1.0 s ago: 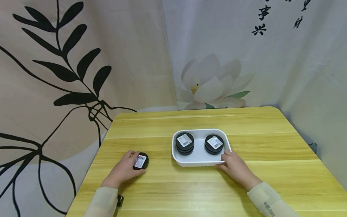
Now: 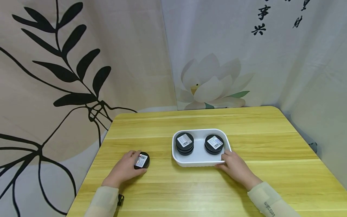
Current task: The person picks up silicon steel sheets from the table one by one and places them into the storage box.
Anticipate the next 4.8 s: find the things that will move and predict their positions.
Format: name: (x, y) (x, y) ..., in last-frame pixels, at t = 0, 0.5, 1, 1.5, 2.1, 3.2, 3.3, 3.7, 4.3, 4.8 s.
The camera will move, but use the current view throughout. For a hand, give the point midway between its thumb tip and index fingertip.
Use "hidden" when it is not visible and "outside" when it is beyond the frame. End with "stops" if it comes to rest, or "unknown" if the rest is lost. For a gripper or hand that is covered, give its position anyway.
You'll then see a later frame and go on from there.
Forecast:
black round silicon steel sheet with white label: (142, 160) (144, 160) (145, 158) (149, 155) (152, 152) (159, 146) (160, 146) (162, 145) (167, 142) (173, 140)
left hand: (141, 159) (143, 158) (145, 157) (148, 154) (150, 152) (158, 145) (159, 145) (161, 143) (167, 141) (172, 140)

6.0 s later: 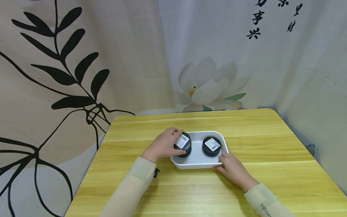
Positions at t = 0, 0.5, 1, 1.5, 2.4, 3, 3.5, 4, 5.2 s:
black round silicon steel sheet with white label: (182, 141) (186, 140) (191, 139) (193, 138) (200, 139) (204, 140) (207, 143) (209, 144) (213, 144)
left hand: (181, 141) (185, 140) (190, 139) (192, 138) (198, 139) (203, 140) (205, 143) (207, 144) (212, 145)

